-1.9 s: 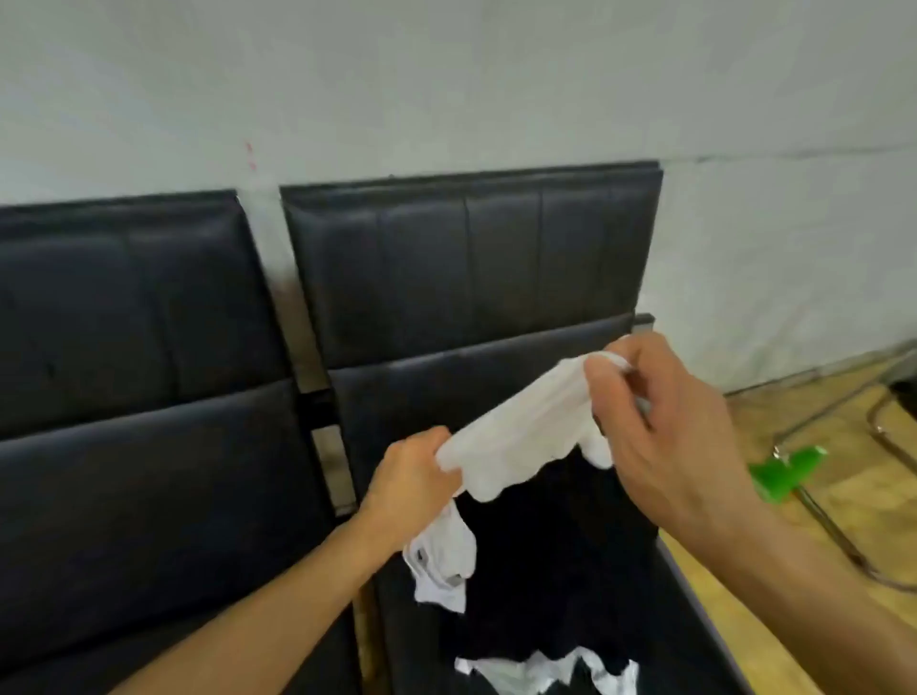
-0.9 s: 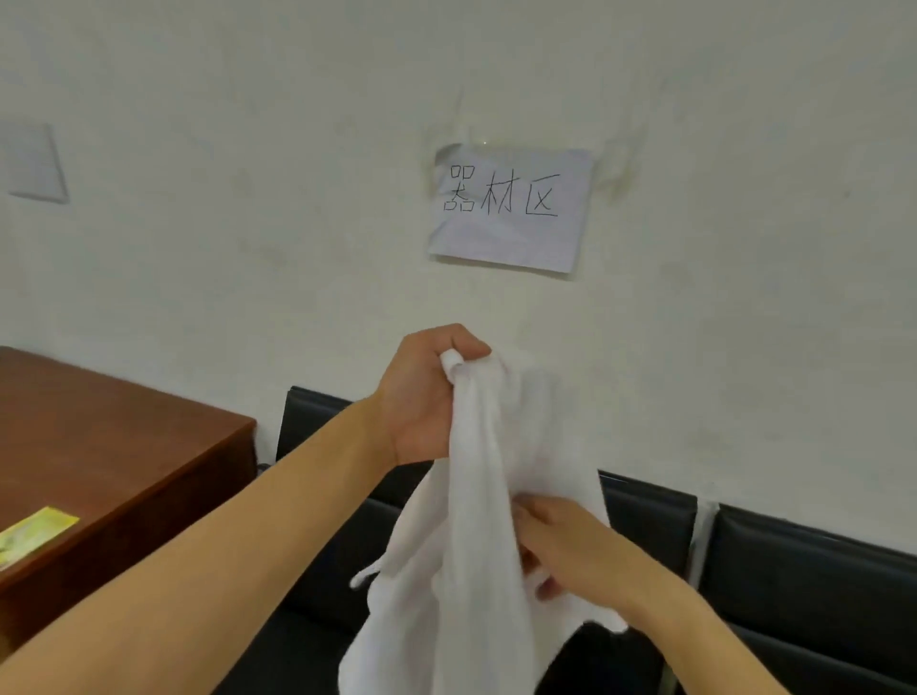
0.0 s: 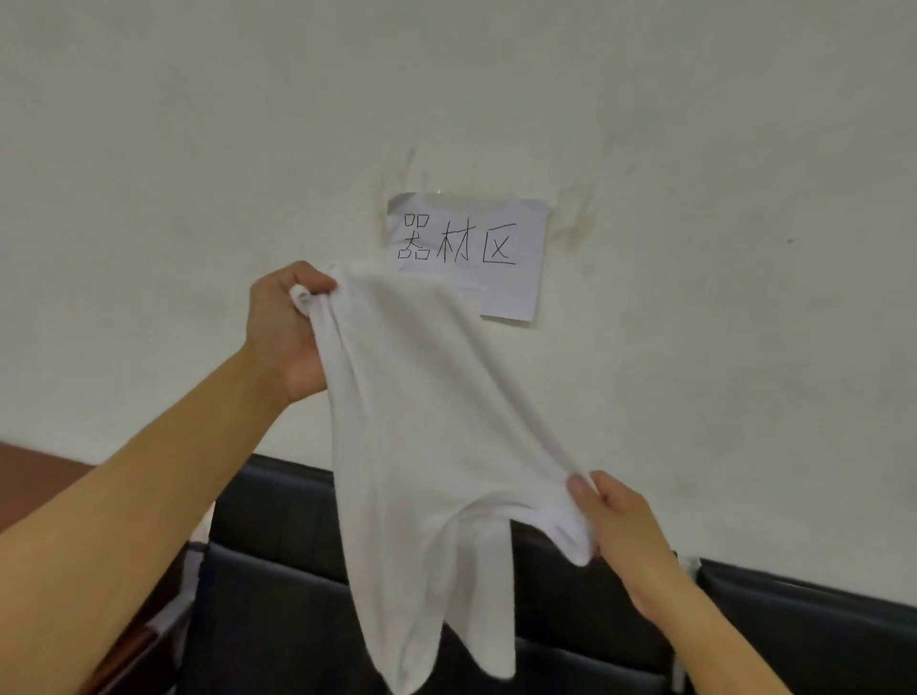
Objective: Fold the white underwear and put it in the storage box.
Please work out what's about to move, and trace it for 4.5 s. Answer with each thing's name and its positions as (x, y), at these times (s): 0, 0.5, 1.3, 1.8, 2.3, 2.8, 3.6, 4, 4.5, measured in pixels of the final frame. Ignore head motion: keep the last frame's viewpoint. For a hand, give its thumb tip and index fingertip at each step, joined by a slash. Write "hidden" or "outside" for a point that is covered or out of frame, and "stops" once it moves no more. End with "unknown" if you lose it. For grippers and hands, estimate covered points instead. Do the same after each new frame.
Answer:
white sleeveless undershirt (underwear): (430, 444) (444, 485) (491, 472) (494, 496) (490, 550) (500, 576) outside outside hidden
left hand: (341, 290)/(372, 280) (377, 354)/(385, 349) (375, 347)/(376, 341) (378, 343)/(378, 335) (335, 369)/(347, 369) (315, 393)/(338, 373) (340, 466)/(353, 455) outside/(503, 655) outside
right hand: (571, 475)/(570, 507) (579, 400)/(567, 402) (681, 377)/(655, 371) (695, 404)/(670, 407) (708, 490)/(698, 482) (756, 434)/(745, 421) outside unknown

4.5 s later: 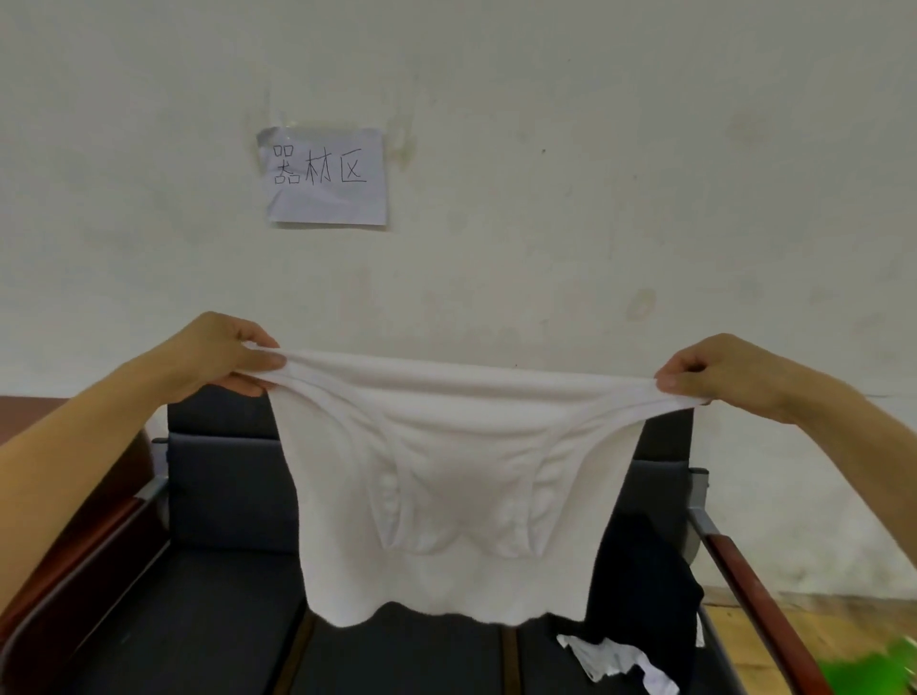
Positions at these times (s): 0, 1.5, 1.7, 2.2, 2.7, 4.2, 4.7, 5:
white sleeveless undershirt (underwear): (458, 484) (380, 655) (389, 619) (389, 605) (385, 635) (387, 659) (391, 648) (393, 642)
left hand: (282, 363)/(279, 359) (297, 571)/(299, 570) (319, 561)/(322, 566) (332, 543)/(334, 545) (291, 627)/(298, 625) (356, 643)/(345, 628) (371, 645)/(368, 645) (378, 630)/(373, 623)
right hand: (659, 382)/(654, 393) (484, 594)/(489, 597) (475, 582)/(476, 584) (475, 588)/(470, 579) (465, 689)/(457, 672) (413, 662)/(430, 661) (417, 653)/(423, 655) (423, 649)/(427, 647)

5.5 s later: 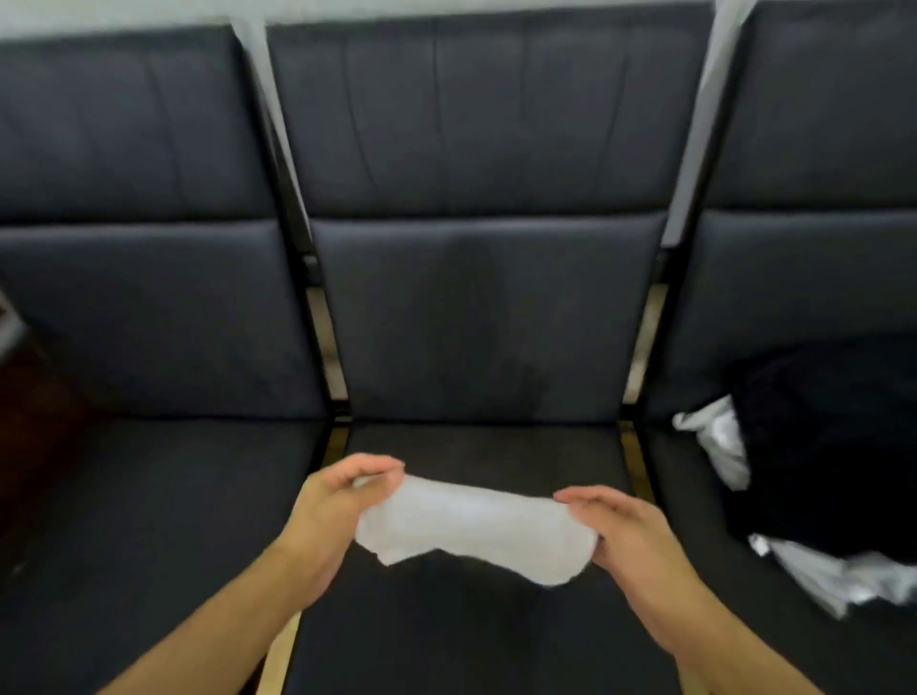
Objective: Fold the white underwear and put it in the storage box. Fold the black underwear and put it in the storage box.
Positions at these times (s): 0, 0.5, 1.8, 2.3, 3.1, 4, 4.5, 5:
white sleeveless undershirt (underwear): (476, 524) hidden hidden hidden hidden outside outside outside

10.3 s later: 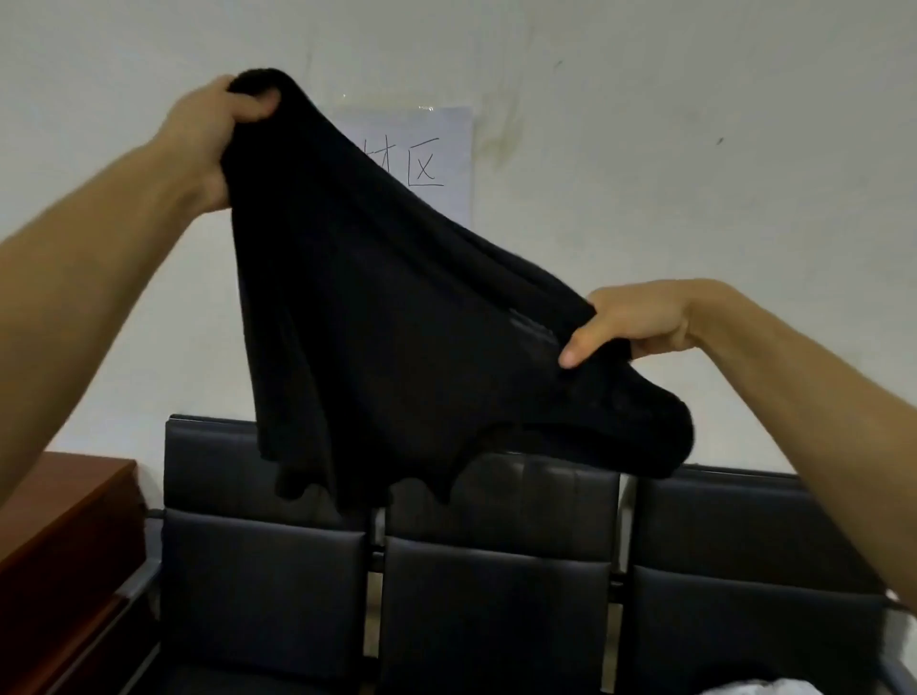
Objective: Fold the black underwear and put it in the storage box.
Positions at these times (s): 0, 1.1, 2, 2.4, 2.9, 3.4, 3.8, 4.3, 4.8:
black sleeveless undershirt (underwear): (408, 330) (526, 415) (482, 406) (471, 427) (477, 425) (481, 434) (478, 460) (506, 535) (470, 642)
left hand: (283, 95)/(287, 83) (490, 231)/(505, 238) (435, 242)/(454, 246) (356, 303)/(379, 308) (290, 259)/(303, 260) (267, 280)/(283, 273) (301, 333)/(313, 297) (319, 390)/(319, 395) (295, 518)/(310, 513)
right hand: (557, 360)/(539, 359) (594, 253)/(598, 259) (514, 321)/(541, 331) (613, 256)/(609, 257) (682, 247)/(676, 251) (699, 283)/(683, 282) (704, 378)/(682, 356) (719, 465)/(726, 460) (698, 622)/(689, 612)

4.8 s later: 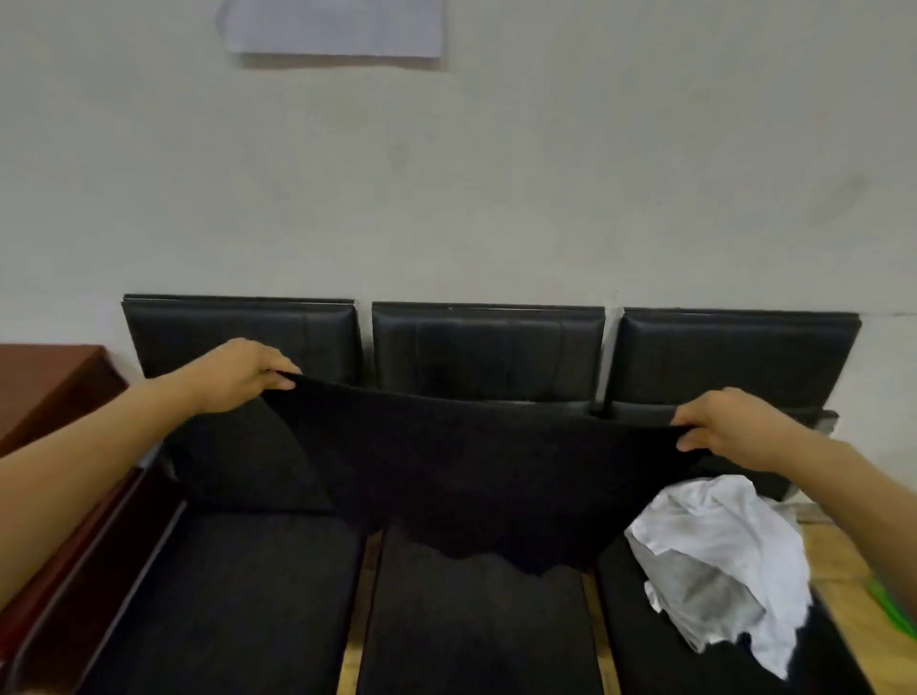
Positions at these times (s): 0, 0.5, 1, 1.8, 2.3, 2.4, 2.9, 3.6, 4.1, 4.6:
black sleeveless undershirt (underwear): (473, 473) (476, 508) (493, 515) (493, 649) (485, 598) (485, 595) (482, 586) (476, 581) (464, 600) (452, 607)
left hand: (286, 382)/(300, 377) (351, 432)/(359, 429) (353, 516)/(373, 495) (375, 679)/(388, 666) (394, 559)/(401, 558) (393, 550)/(398, 552) (388, 538)/(395, 540) (448, 566)/(443, 566) (432, 586)/(417, 548) (431, 602)/(427, 595)
right hand: (679, 439)/(670, 433) (622, 464)/(602, 459) (636, 529)/(615, 516) (605, 688)/(589, 682) (583, 575)/(579, 572) (580, 569)/(577, 567) (576, 553)/(576, 556) (501, 548)/(495, 538) (490, 607)/(510, 587) (479, 597)/(484, 600)

